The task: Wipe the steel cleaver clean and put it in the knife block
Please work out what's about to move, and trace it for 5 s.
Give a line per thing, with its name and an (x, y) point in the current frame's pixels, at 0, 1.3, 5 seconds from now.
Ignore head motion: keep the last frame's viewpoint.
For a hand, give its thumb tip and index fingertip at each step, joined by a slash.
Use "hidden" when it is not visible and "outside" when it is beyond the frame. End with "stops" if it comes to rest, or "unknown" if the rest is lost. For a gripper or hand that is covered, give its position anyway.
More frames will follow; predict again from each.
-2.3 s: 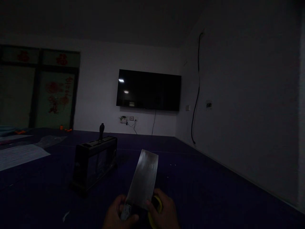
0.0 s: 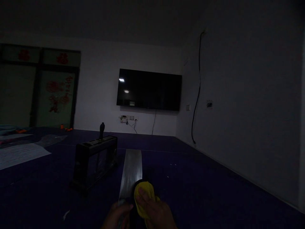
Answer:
steel cleaver: (131, 178) (136, 179) (138, 181)
yellow and black cleaning cloth: (143, 197) (142, 202) (150, 194)
left hand: (131, 203)/(124, 222) (132, 211)/(131, 218) (135, 222)/(130, 219)
right hand: (148, 214)/(136, 199) (144, 212)/(133, 202) (153, 213)/(142, 188)

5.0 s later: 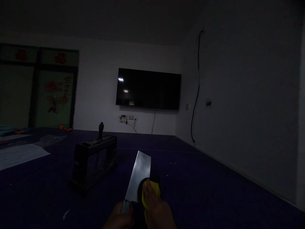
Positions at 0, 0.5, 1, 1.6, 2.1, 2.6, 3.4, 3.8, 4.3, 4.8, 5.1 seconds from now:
steel cleaver: (138, 180) (144, 182) (143, 182) (139, 181) (146, 184) (144, 183) (141, 182) (145, 184) (145, 185) (145, 186) (143, 184)
yellow and black cleaning cloth: (150, 193) (145, 195) (146, 192) (151, 191) (150, 191) (150, 189) (154, 188) (153, 187) (155, 185) stops
right hand: (153, 211)/(141, 187) (147, 208)/(134, 191) (149, 208)/(137, 188) (155, 206)/(144, 184) (152, 208)/(141, 187) (152, 208)/(140, 185) (155, 202)/(146, 180) (156, 202)/(146, 179) (155, 202)/(146, 180) (157, 199)/(152, 175) (157, 198)/(154, 175)

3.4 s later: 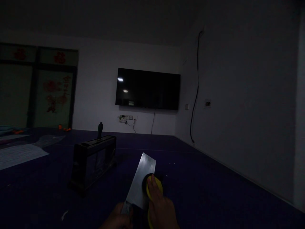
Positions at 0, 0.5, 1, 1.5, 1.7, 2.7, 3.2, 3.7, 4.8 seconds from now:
steel cleaver: (141, 183) (144, 184) (144, 185) (145, 187) (142, 185) (147, 189) (142, 185) hidden (147, 189)
yellow and black cleaning cloth: (153, 188) (153, 187) (154, 185) (155, 184) (155, 184) (156, 183) (156, 184) (158, 182) (158, 182)
left hand: (128, 226)/(129, 219) outside/(131, 221) unknown
right hand: (154, 202)/(145, 180) (155, 202)/(146, 179) (154, 202)/(145, 180) (156, 199)/(151, 175) (156, 198)/(153, 175) (157, 197)/(151, 174) (157, 196)/(151, 175) (158, 194)/(155, 174) (159, 194)/(155, 173)

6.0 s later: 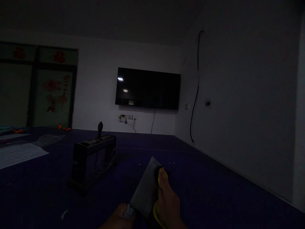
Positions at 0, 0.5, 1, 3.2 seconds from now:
yellow and black cleaning cloth: (162, 180) (157, 183) (161, 180) (148, 191)
right hand: (163, 189)/(161, 170) (157, 197)/(149, 175) (162, 189)/(159, 170) (151, 205)/(136, 190)

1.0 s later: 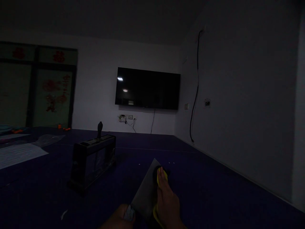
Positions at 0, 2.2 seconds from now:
yellow and black cleaning cloth: (161, 180) (148, 191)
right hand: (162, 188)/(159, 170) (151, 205)/(135, 190)

